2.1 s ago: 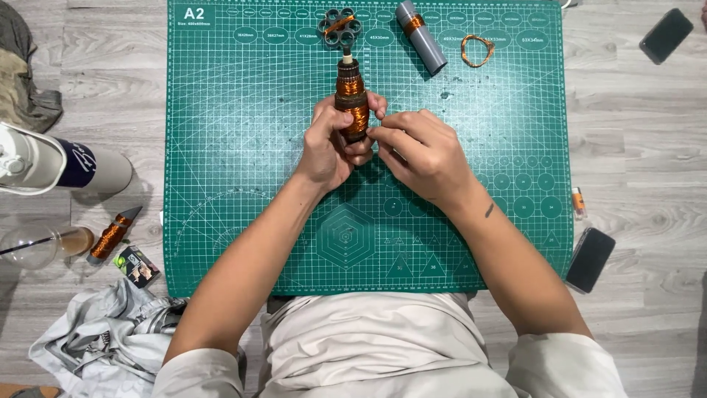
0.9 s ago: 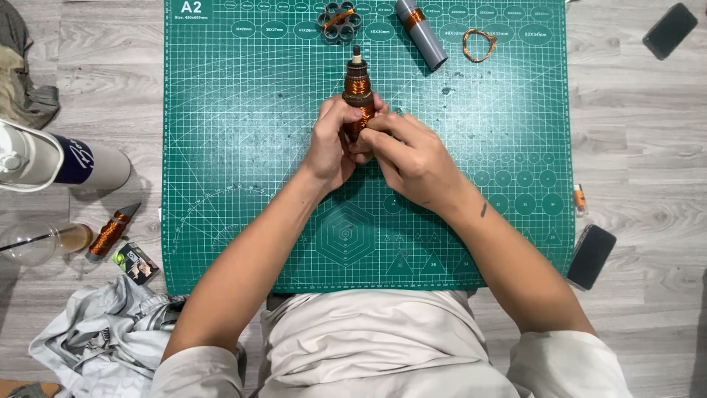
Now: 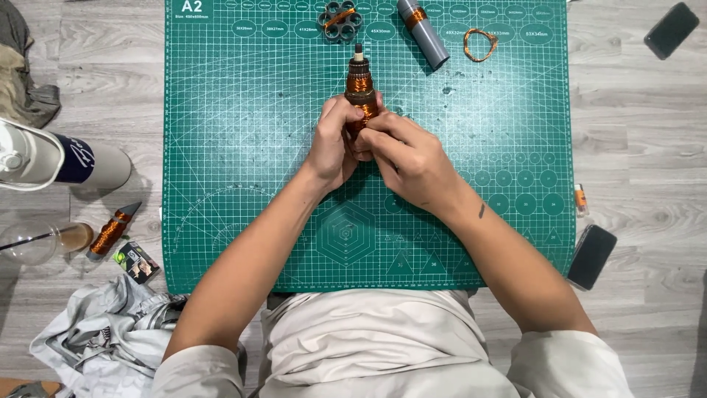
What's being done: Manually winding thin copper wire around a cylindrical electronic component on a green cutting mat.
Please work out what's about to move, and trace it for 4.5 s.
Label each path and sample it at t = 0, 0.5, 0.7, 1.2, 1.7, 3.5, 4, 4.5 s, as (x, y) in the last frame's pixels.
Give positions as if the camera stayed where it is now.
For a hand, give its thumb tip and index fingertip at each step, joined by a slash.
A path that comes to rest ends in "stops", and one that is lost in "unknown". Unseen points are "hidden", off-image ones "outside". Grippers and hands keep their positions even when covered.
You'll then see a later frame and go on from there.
copper-wound cylindrical component: (360, 96) (361, 95) (361, 95) (356, 93) (369, 79) (393, 91) stops
left hand: (367, 106)/(382, 106) (364, 105)/(383, 103) (365, 105)/(383, 102) (366, 98)/(381, 90) (371, 101)/(385, 71) unknown
right hand: (368, 135)/(349, 132) (371, 134)/(353, 130) (370, 132)/(351, 129) (383, 134)/(375, 131) (375, 125)/(392, 68) (388, 127)/(395, 92) (393, 130)/(388, 98) (395, 130)/(384, 102)

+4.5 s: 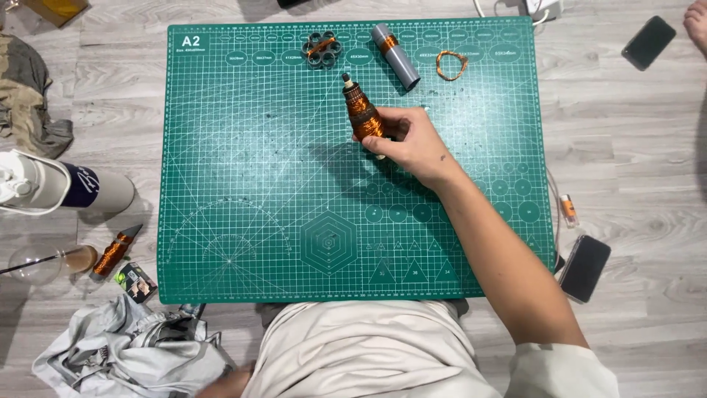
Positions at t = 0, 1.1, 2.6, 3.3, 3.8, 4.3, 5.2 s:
copper-wound cylindrical component: (363, 115) (357, 122) (330, 97) (328, 91) (332, 94) (341, 101) (332, 123)
left hand: (260, 377)/(264, 367) (289, 123)/(289, 121) (308, 91)/(339, 64) (318, 94)/(337, 78) (343, 105)/(330, 76) (351, 114)/(341, 84) (327, 123)/(348, 123)
right hand: (364, 146)/(355, 123) (353, 144)/(359, 117) (325, 128)/(328, 100) (318, 125)/(345, 82) (347, 104)/(347, 80) (350, 100)/(354, 95) (358, 99)/(349, 86)

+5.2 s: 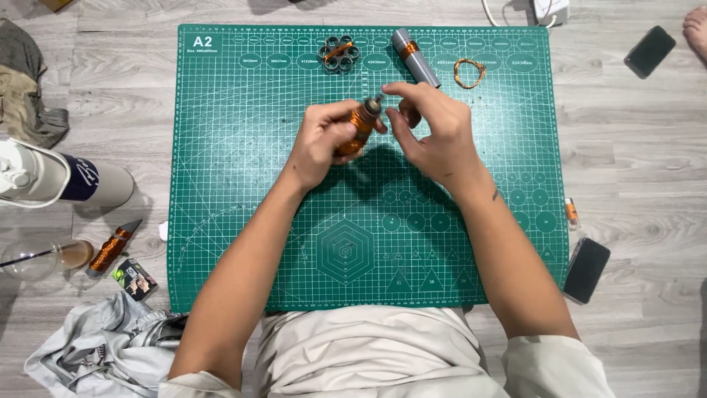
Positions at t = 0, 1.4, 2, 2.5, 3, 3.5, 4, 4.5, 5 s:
left hand: (357, 127)/(376, 126) (375, 129)/(371, 101) (374, 132)/(372, 102) (378, 138)/(377, 112) (375, 129)/(369, 98) (381, 131)/(378, 98) (379, 133)/(377, 101) (371, 126)/(377, 102) (373, 127)/(374, 99)
right hand: (391, 102)/(384, 88) (403, 104)/(400, 109) (402, 102)/(389, 104) (410, 101)/(394, 114) (398, 107)/(389, 90) (390, 101)/(391, 101) (397, 106)/(388, 102) (392, 103)/(387, 101) (389, 105)/(382, 104)

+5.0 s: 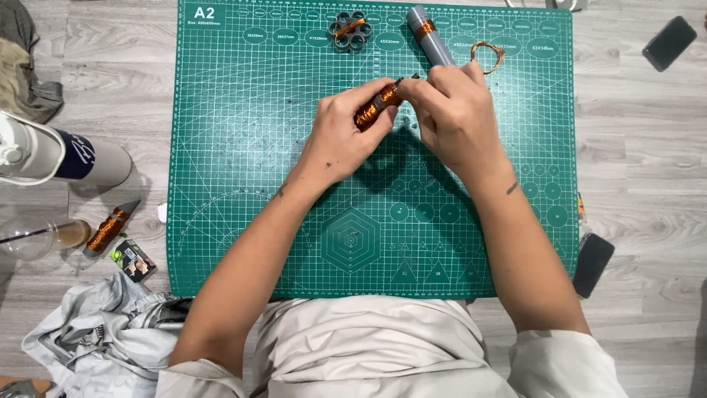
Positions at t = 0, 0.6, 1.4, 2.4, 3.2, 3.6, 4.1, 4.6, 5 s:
copper-wound cylindrical component: (377, 106) (373, 92) (380, 104) (381, 108) (377, 113) (383, 120) (391, 133) (388, 139) (386, 143)
left hand: (390, 112)/(393, 81) (387, 98)/(385, 59) (394, 107)/(399, 76) (392, 110)/(399, 85) (393, 116)/(399, 97) (395, 107)/(404, 100) (401, 119)/(409, 123) (399, 125)/(403, 137) (395, 135)/(397, 149)
right hand: (409, 89)/(402, 87) (413, 92)/(433, 96) (412, 99)/(421, 96) (412, 98)/(418, 93) (434, 88)/(447, 83) (411, 105)/(420, 82) (431, 109)/(434, 107) (420, 118)/(431, 110) (411, 122)/(428, 118)

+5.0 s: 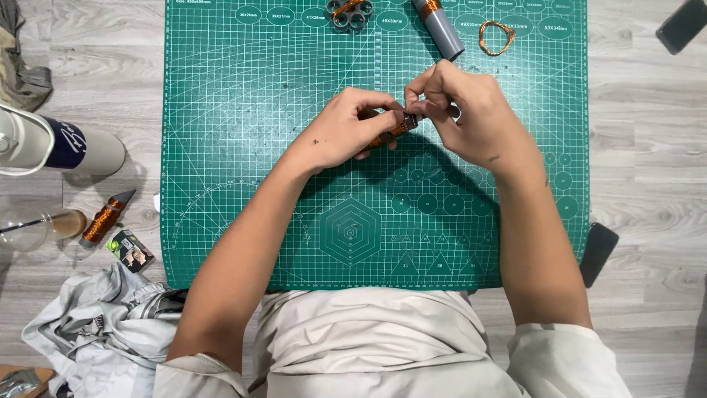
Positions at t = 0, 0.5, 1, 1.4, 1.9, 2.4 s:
copper-wound cylindrical component: (388, 130) (380, 129) (374, 92) (371, 87) (341, 68) (334, 68)
left hand: (398, 122)/(399, 136) (397, 107)/(404, 121) (375, 67)/(395, 68) (366, 58)/(388, 61) (329, 36)/(365, 36) (332, 43)/(352, 40)
right hand: (415, 108)/(432, 103) (410, 113)/(421, 110) (396, 92)/(408, 81) (391, 98)/(393, 97) (419, 99)/(417, 93) (519, 48)/(501, 69)

